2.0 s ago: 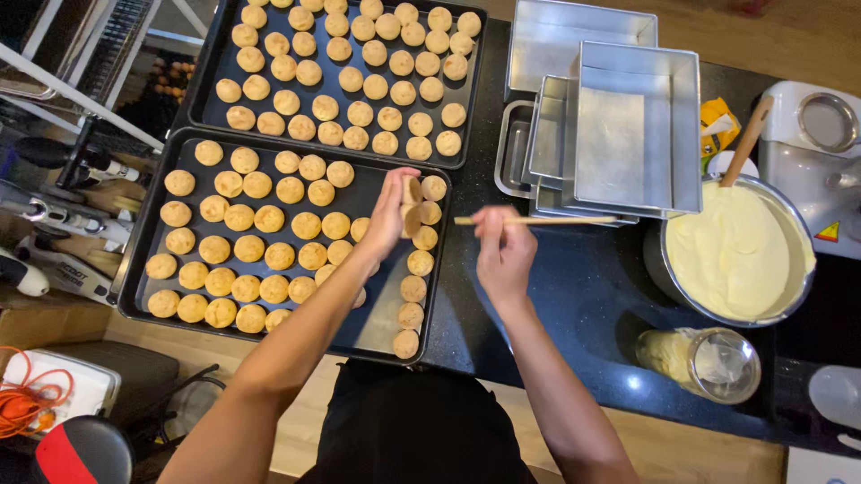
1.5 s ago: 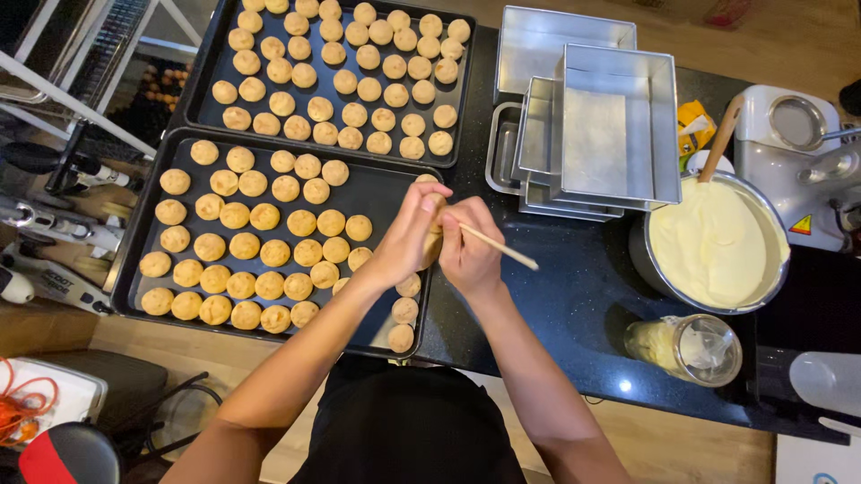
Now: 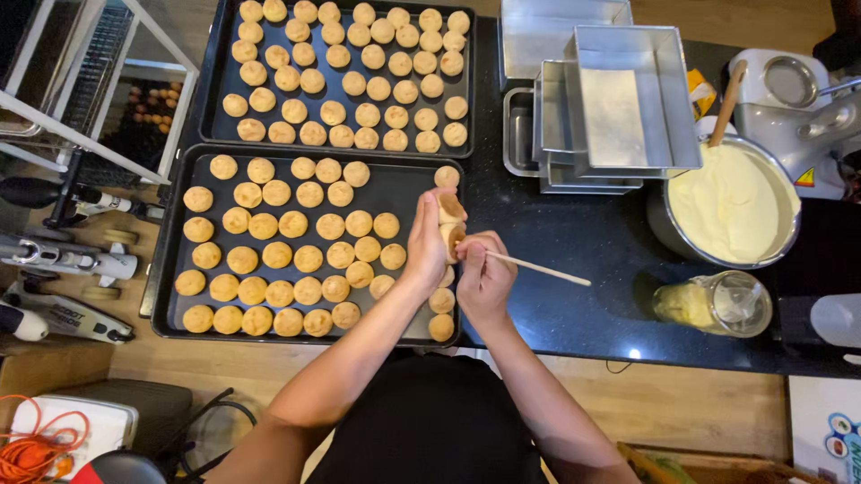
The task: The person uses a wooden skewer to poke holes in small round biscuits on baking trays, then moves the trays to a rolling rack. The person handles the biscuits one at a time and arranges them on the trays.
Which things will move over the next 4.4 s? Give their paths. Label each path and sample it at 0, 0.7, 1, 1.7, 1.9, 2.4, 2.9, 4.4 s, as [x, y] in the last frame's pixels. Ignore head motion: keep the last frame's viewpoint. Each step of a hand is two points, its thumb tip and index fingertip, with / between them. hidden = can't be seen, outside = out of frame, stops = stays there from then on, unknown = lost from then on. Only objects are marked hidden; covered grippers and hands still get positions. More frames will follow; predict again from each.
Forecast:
wooden skewer: [527, 265] [520, 257] [526, 253] [504, 231] [505, 231] [542, 212] [540, 228] [494, 241]
small round biscuit: [451, 207] [416, 169] stops
small round biscuit: [453, 239] [423, 203] [410, 187] stops
small round biscuit: [386, 226] [386, 226] [384, 223] [379, 214] [378, 212] [418, 210] [434, 212] [431, 203]
small round biscuit: [393, 255] [393, 255] [393, 255] [393, 255] [393, 255] [416, 241] [429, 246] [427, 235]
left hand: [425, 197]/[453, 192] [440, 172]/[410, 165] [416, 207]/[388, 186] [387, 205]/[368, 191] [399, 219]/[381, 197] [392, 196]/[426, 191] [413, 196]/[443, 189] [403, 188]/[435, 183]
right hand: [475, 239]/[464, 250] [483, 250]/[471, 263] [489, 246]/[476, 259] [471, 232]/[460, 246] [471, 232]/[460, 246] [483, 195]/[467, 209] [467, 199]/[456, 210] [452, 229]/[446, 235]

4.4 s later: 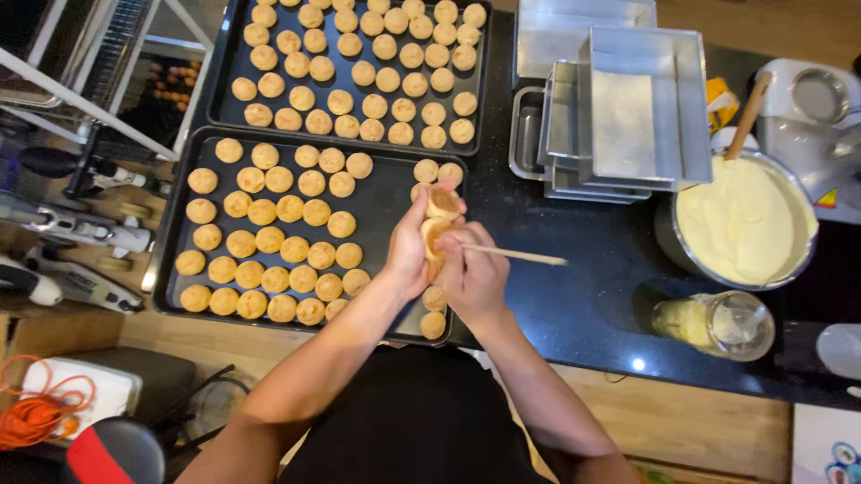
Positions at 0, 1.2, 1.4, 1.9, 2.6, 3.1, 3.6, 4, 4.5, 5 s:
wooden skewer: [506, 253] [509, 234] [517, 234] [532, 244] [501, 231] [507, 222] [486, 226] [472, 243] [484, 227] [486, 253]
small round biscuit: [443, 204] [401, 224] [410, 222] [420, 211] stops
small round biscuit: [436, 238] hidden hidden [417, 236] stops
small round biscuit: [348, 255] [348, 255] [348, 255] [348, 241] [348, 227] [393, 232] [417, 228] [418, 225] [419, 221] [420, 218]
small round biscuit: [355, 281] [355, 281] [355, 281] hidden hidden [396, 262] [420, 266] [429, 256] [437, 256] [420, 255]
left hand: [415, 187]/[448, 184] [406, 218]/[401, 215] [424, 220]/[402, 211] [407, 233]/[374, 210] [376, 241]/[360, 218] [384, 217]/[400, 218] [403, 210]/[432, 210] [417, 215]/[437, 212] [425, 218]/[439, 215] [394, 202]/[427, 202]
right hand: [462, 237]/[457, 242] [472, 232]/[457, 247] [482, 234]/[468, 249] [496, 244]/[480, 258] [465, 234]/[453, 249] [466, 221]/[453, 234] [436, 219]/[430, 227] [440, 226]/[438, 234] [447, 223]/[444, 231] [446, 246]/[438, 256]

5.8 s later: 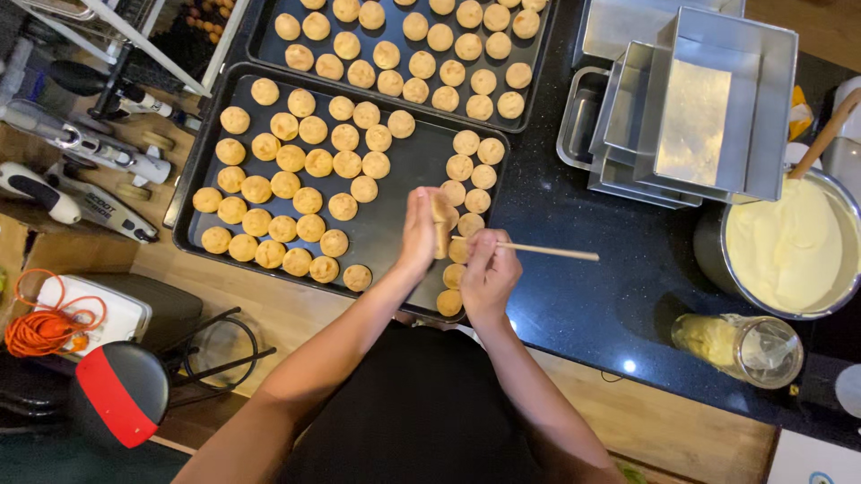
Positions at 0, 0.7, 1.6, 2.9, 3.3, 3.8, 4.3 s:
wooden skewer: [525, 247] [544, 245] [385, 246] [501, 214] [509, 200] [521, 228] [512, 195]
small round biscuit: [440, 208] [425, 236] [431, 241] [431, 241] hidden hidden hidden
small round biscuit: [440, 241] hidden [423, 267] [423, 267] hidden hidden hidden
small round biscuit: [334, 243] [334, 243] [334, 243] hidden [433, 214] [445, 216] hidden
small round biscuit: [324, 269] [324, 269] [324, 269] hidden [429, 256] [441, 257] [446, 254]
left hand: [424, 194]/[439, 196] [439, 217]/[425, 210] [129, 401]/[212, 355] [409, 228]/[405, 215] [408, 195]/[444, 198] [424, 197]/[453, 199] [440, 212]/[458, 210]
right hand: [484, 232]/[471, 244] [502, 234]/[485, 246] [373, 265]/[366, 272] [474, 218]/[460, 234] [465, 196]/[457, 209] [468, 208]/[456, 219] [468, 208]/[461, 222]

